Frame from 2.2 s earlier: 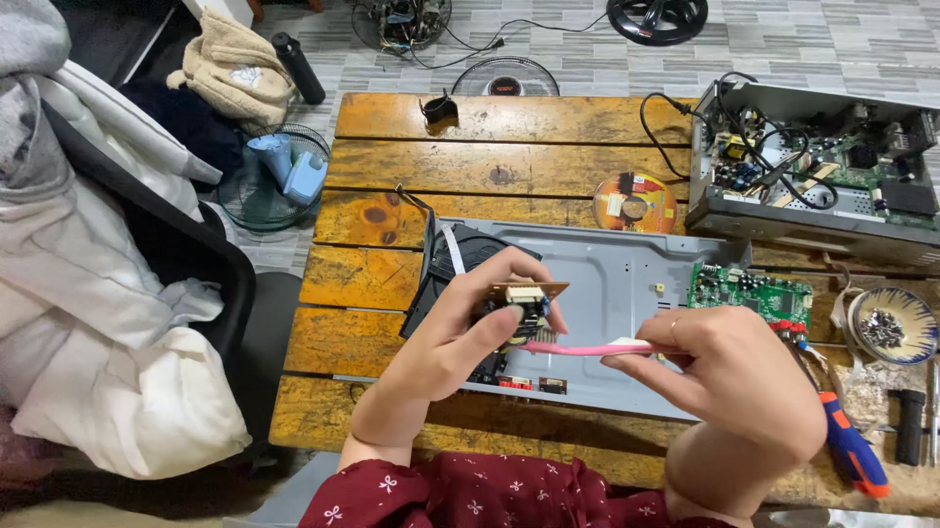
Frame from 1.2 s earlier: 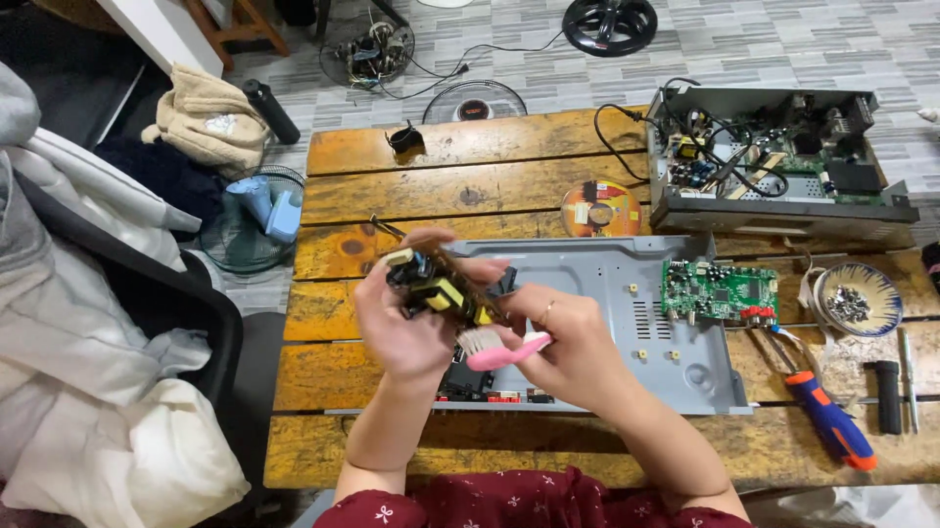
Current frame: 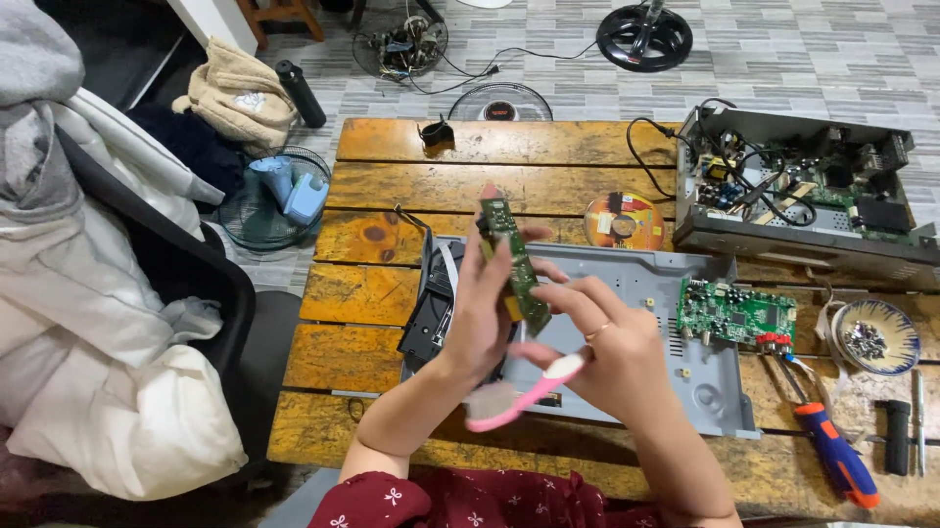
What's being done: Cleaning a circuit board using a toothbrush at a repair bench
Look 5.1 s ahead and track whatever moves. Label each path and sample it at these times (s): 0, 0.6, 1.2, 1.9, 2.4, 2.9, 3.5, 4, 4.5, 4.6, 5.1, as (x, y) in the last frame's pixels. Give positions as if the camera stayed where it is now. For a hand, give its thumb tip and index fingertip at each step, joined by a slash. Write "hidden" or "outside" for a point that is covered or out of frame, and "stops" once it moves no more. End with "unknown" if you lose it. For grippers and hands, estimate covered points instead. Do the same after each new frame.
green and brown power circuit board: (513, 265) (490, 281) (489, 285) (504, 293) (513, 321) (510, 308) (511, 306) (510, 299) (509, 301) (517, 314) (531, 325)
pink toothbrush: (552, 377) (566, 337) (558, 341) (576, 345) (605, 317) (565, 356) (569, 309) (561, 353) (573, 375) (596, 312) (599, 297)
left hand: (502, 242)/(500, 195) (470, 253)/(532, 196) (467, 257)/(541, 203) (483, 261)/(564, 226) (498, 303)/(569, 243) (483, 286)/(569, 237) (485, 270)/(563, 302) (480, 263)/(570, 268) (484, 264)/(568, 253) (499, 274)/(576, 260) (519, 295)/(562, 254)
right hand: (525, 328)/(538, 294) (559, 346)/(602, 361) (545, 352)/(588, 373) (568, 360)/(593, 371) (607, 324)/(636, 359) (553, 368)/(603, 386) (572, 318)/(614, 359) (562, 363)/(607, 397) (566, 387)/(623, 400) (598, 314)/(628, 355) (597, 310)/(632, 359)

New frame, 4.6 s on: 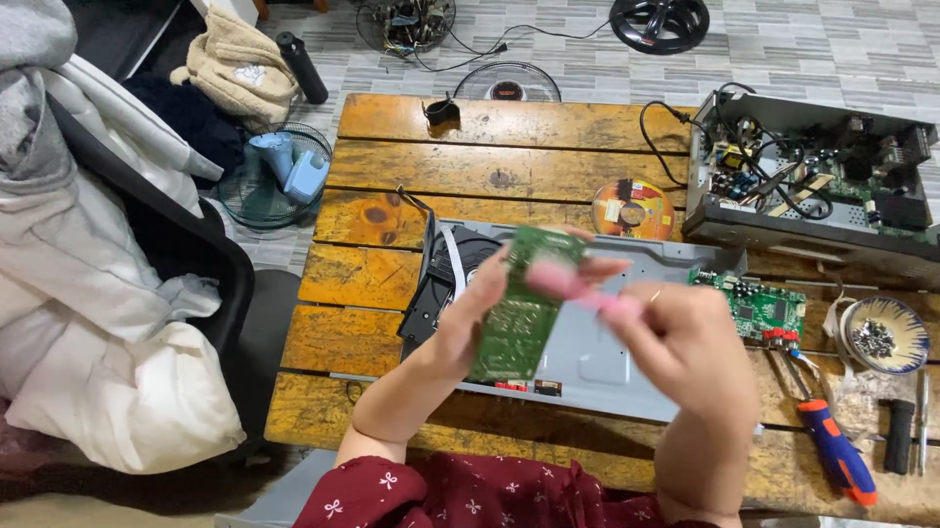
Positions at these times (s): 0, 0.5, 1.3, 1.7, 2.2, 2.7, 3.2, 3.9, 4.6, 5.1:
green and brown power circuit board: (524, 305) (539, 317) (499, 295) (497, 302) (508, 302) (514, 313) (516, 309) (518, 303) (513, 309) (494, 292)
pink toothbrush: (605, 304) (609, 289) (594, 375) (587, 368) (579, 379) (591, 339) (573, 382) (563, 389) (568, 339) (567, 375)
left hand: (508, 262)/(589, 250) (527, 285)/(573, 243) (464, 244)/(559, 230) (464, 253)/(577, 261) (480, 257)/(564, 232) (485, 269)/(562, 241) (491, 263)/(569, 238) (497, 263)/(567, 244) (483, 263)/(566, 241) (461, 242)/(551, 247)
right hand: (607, 307)/(636, 349) (606, 302)/(640, 354) (589, 391)/(644, 390) (584, 381)/(642, 387) (575, 389)/(630, 404) (593, 350)/(626, 380) (565, 397)/(599, 400) (555, 405)/(607, 413) (575, 350)/(607, 380) (562, 389)/(622, 402)

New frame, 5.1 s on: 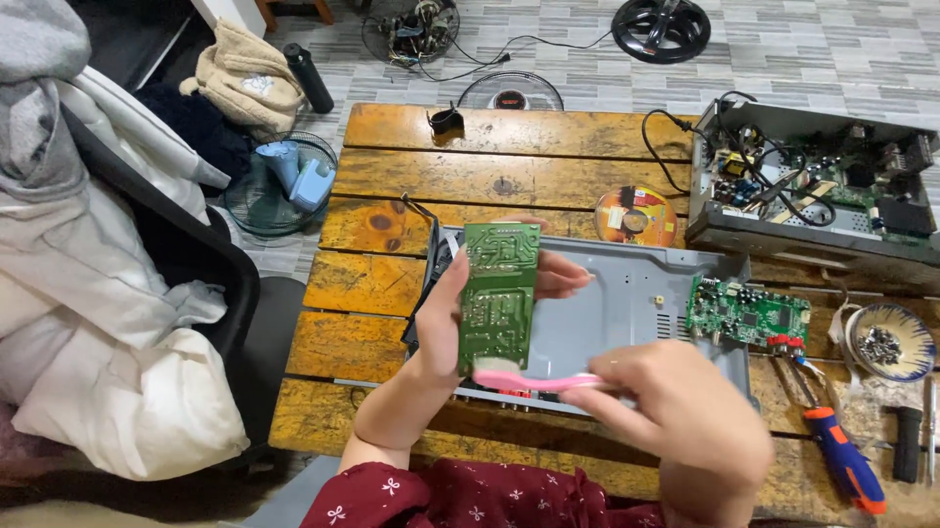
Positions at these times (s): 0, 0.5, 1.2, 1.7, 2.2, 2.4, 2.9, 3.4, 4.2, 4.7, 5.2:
green and brown power circuit board: (498, 299) (493, 300) (500, 304) (515, 299) (525, 296) (527, 306) (520, 307) (515, 305) (509, 289) (458, 260) (478, 274)
pink toothbrush: (570, 383) (586, 343) (581, 315) (565, 335) (583, 359) (602, 306) (618, 292) (587, 284) (550, 324) (497, 319) (512, 301)
left hand: (465, 250)/(554, 255) (459, 250)/(543, 231) (463, 254)/(554, 242) (486, 248)/(575, 250) (503, 250)/(584, 253) (504, 256)/(578, 242) (498, 268)/(567, 243) (496, 267)/(556, 243) (484, 244)/(547, 278) (409, 243)/(472, 215) (434, 262)/(492, 240)
right hand: (565, 396)/(625, 410) (589, 354)/(624, 386) (586, 324)/(617, 357) (569, 345)/(605, 381) (582, 372)/(629, 397) (608, 317)/(642, 348) (635, 322)/(628, 274) (617, 326)/(591, 273) (587, 367)/(544, 310) (528, 363)/(483, 303) (534, 349)/(504, 279)

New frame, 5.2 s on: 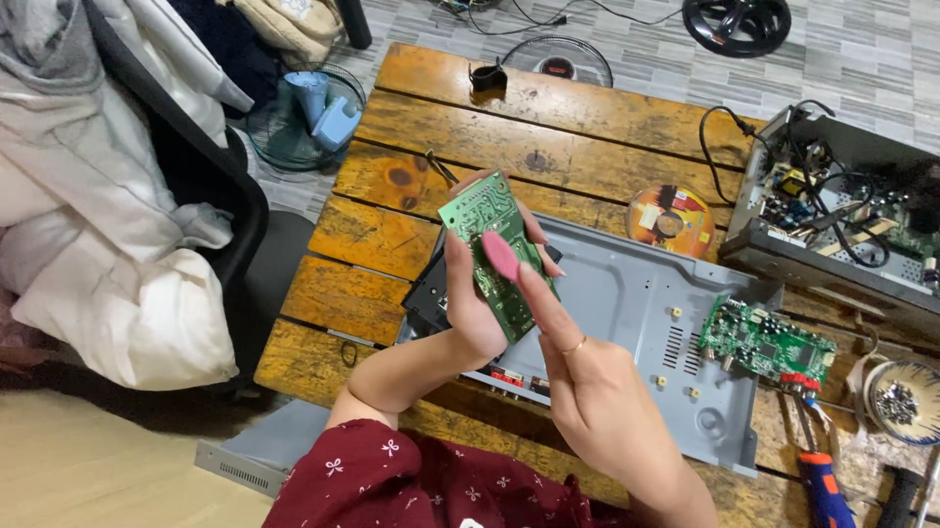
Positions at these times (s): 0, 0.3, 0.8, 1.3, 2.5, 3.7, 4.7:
green and brown power circuit board: (499, 257) (448, 239) (377, 219) (477, 250) (502, 275) (507, 277) (530, 292)
pink toothbrush: (529, 290) (500, 323) (480, 348) (528, 278) (536, 302) (523, 358) (574, 282)
left hand: (453, 236)/(521, 221) (395, 237)/(464, 189) (311, 200)/(378, 150) (431, 214)/(511, 188) (473, 259)/(515, 202) (464, 263)/(528, 208) (501, 253)/(554, 222)
right hand: (543, 345)/(525, 266) (536, 384)/(498, 307) (522, 394)/(471, 329) (541, 329)/(527, 259) (554, 355)/(537, 291) (578, 418)/(524, 347) (584, 343)/(581, 273)

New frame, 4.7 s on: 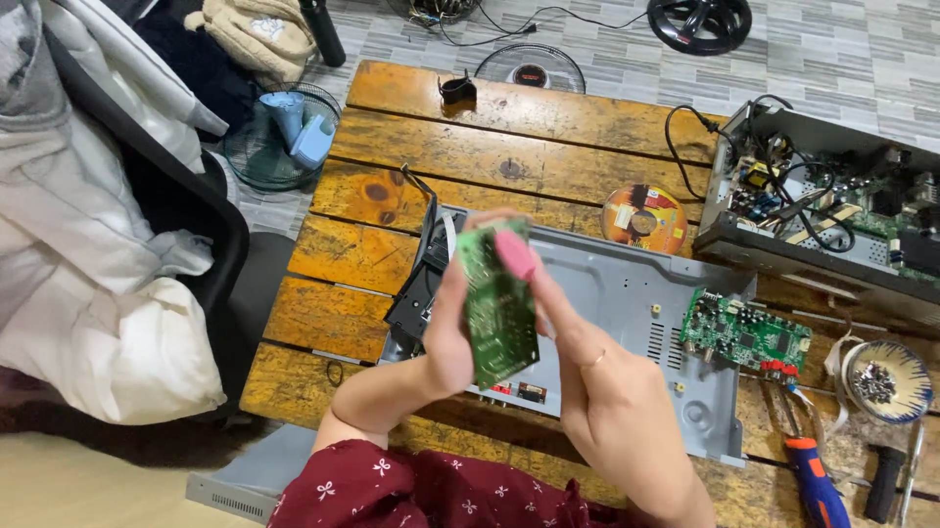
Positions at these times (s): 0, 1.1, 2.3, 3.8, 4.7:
green and brown power circuit board: (498, 302) (478, 299) (482, 260) (484, 272) (479, 277)
pink toothbrush: (540, 289) (542, 274) (574, 294) stops
left hand: (465, 266)/(517, 231) (445, 297)/(479, 226) (528, 265)/(491, 223) (523, 267)/(485, 229) (528, 278)/(484, 234)
right hand: (556, 347)/(546, 280) (551, 335)/(542, 257) (581, 321)/(554, 307) (584, 316)/(565, 327) (585, 322)/(568, 326)

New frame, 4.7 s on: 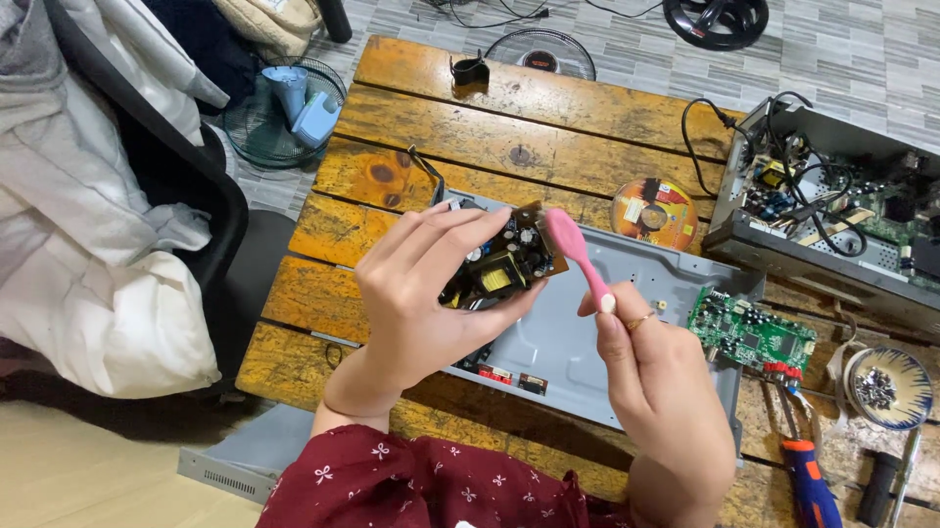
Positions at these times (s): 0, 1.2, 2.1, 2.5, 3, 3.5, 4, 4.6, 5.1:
green and brown power circuit board: (501, 264) (538, 280) (582, 319) (565, 329) (501, 279) (468, 284) (453, 284) (400, 294) (407, 289)
pink toothbrush: (598, 287) (598, 274) (686, 290) (658, 298) (717, 313) (580, 321) (533, 351) (531, 373) (540, 376)
left hand: (551, 267)/(509, 219) (575, 279)/(556, 238) (597, 328)/(597, 288) (560, 393)/(598, 312) (460, 244)/(569, 247) (410, 271)/(519, 234) (383, 290)/(499, 235) (317, 316)/(439, 239) (326, 302)/(451, 235)
right hand: (603, 315)/(583, 318) (597, 300)/(590, 309) (593, 330)/(619, 295) (593, 349)/(607, 308) (688, 330)/(645, 319) (584, 345)/(595, 368) (538, 367)/(579, 389) (540, 391)/(578, 400) (547, 387)/(586, 397)

